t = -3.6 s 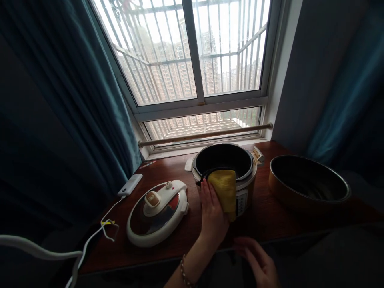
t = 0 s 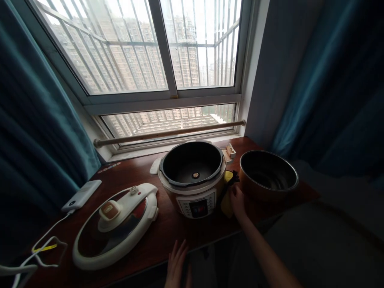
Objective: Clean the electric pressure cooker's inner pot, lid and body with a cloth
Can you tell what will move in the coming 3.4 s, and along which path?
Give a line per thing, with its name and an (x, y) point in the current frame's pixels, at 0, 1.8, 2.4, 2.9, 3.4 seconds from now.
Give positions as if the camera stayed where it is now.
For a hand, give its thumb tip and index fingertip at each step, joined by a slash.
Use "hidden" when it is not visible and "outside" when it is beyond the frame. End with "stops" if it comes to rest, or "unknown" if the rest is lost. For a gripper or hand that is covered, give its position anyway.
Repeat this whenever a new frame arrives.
yellow and dark grey cloth: (228, 190) hidden hidden (228, 148) (227, 152)
dark-lined metal inner pot: (268, 175) hidden hidden (188, 151) (190, 157)
left hand: (186, 264)/(189, 248) (223, 135)/(241, 131) (70, 118)/(129, 120) (100, 142)/(139, 141) (113, 157)/(146, 153)

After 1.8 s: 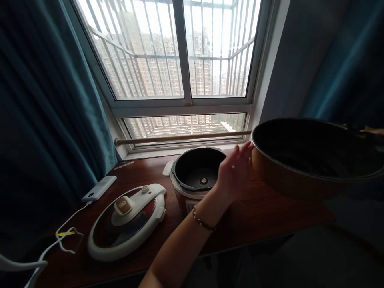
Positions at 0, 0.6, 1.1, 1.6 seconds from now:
left hand: (237, 146)/(255, 142) (115, 123)/(155, 126) (130, 142)/(160, 144) (138, 157)/(163, 155)

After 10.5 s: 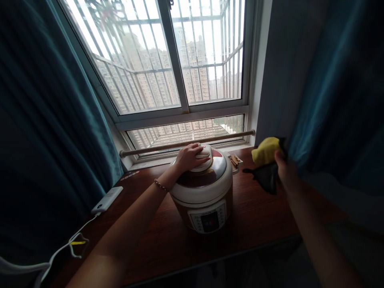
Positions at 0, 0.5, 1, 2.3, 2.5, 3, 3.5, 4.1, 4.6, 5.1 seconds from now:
yellow and dark grey cloth: (267, 160) (256, 159) (246, 158) (258, 199) stops
left hand: (209, 159)/(204, 151) (206, 158)/(204, 151) (205, 157)/(202, 152) (205, 156)/(204, 146) (199, 157)/(199, 149) (193, 156)/(195, 148) (195, 159)/(197, 151) (208, 161)/(203, 152) (208, 160)/(206, 154) (209, 159)/(205, 154)

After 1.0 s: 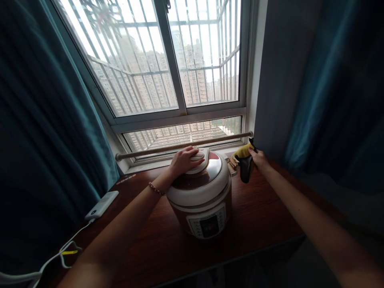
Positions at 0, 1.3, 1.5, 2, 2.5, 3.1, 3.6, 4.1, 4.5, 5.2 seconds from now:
yellow and dark grey cloth: (245, 160) (257, 202) stops
white-rimmed pressure cooker lid: (198, 176) (198, 177) (197, 178) (190, 176) (193, 178) (196, 180) stops
left hand: (203, 160)/(200, 154) (203, 158)/(202, 148) (196, 159)/(197, 151) (191, 158)/(193, 150) (193, 161)/(195, 153) (206, 163)/(200, 154) (206, 162)/(204, 156) (207, 161)/(203, 156) (208, 160)/(201, 157) (208, 158)/(199, 157)
right hand: (248, 147)/(246, 150) (207, 163)/(207, 154) (195, 166)/(201, 161) (189, 161)/(193, 156) (194, 163)/(194, 157) (234, 146)/(230, 150) (240, 152)/(232, 155) stops

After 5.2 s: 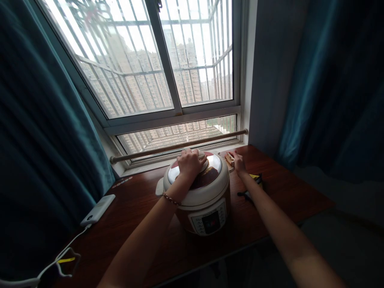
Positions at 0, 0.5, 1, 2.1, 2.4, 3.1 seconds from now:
yellow and dark grey cloth: (256, 183) (256, 183) (250, 183) (238, 135) (185, 178) (193, 172)
white-rimmed pressure cooker lid: (197, 178) (196, 178) (195, 177) (185, 180) stops
left hand: (206, 157)/(197, 156) (205, 156)/(197, 156) (207, 155)/(196, 151) (158, 177)/(164, 184) stops
right hand: (234, 150)/(227, 153) (237, 153)/(229, 153) (251, 190)/(251, 184) (239, 130)/(235, 125) (177, 166)/(182, 157) (198, 160)/(195, 154)

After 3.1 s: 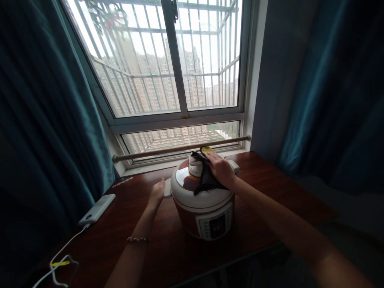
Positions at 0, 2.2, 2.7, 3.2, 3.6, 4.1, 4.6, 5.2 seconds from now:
yellow and dark grey cloth: (207, 173) hidden hidden (262, 188) (218, 199) (227, 196) (232, 200) (232, 200)
white-rimmed pressure cooker lid: (200, 180) (272, 159) stops
brown and white pressure cooker body: (205, 217) (272, 191) (269, 193) stops
left hand: (167, 178)/(169, 186) (234, 158)/(236, 165) (189, 193)/(195, 197) (173, 202)/(182, 202) (175, 203)/(185, 204) (175, 204)/(186, 205) (180, 203)/(189, 200) (195, 210)/(197, 202)

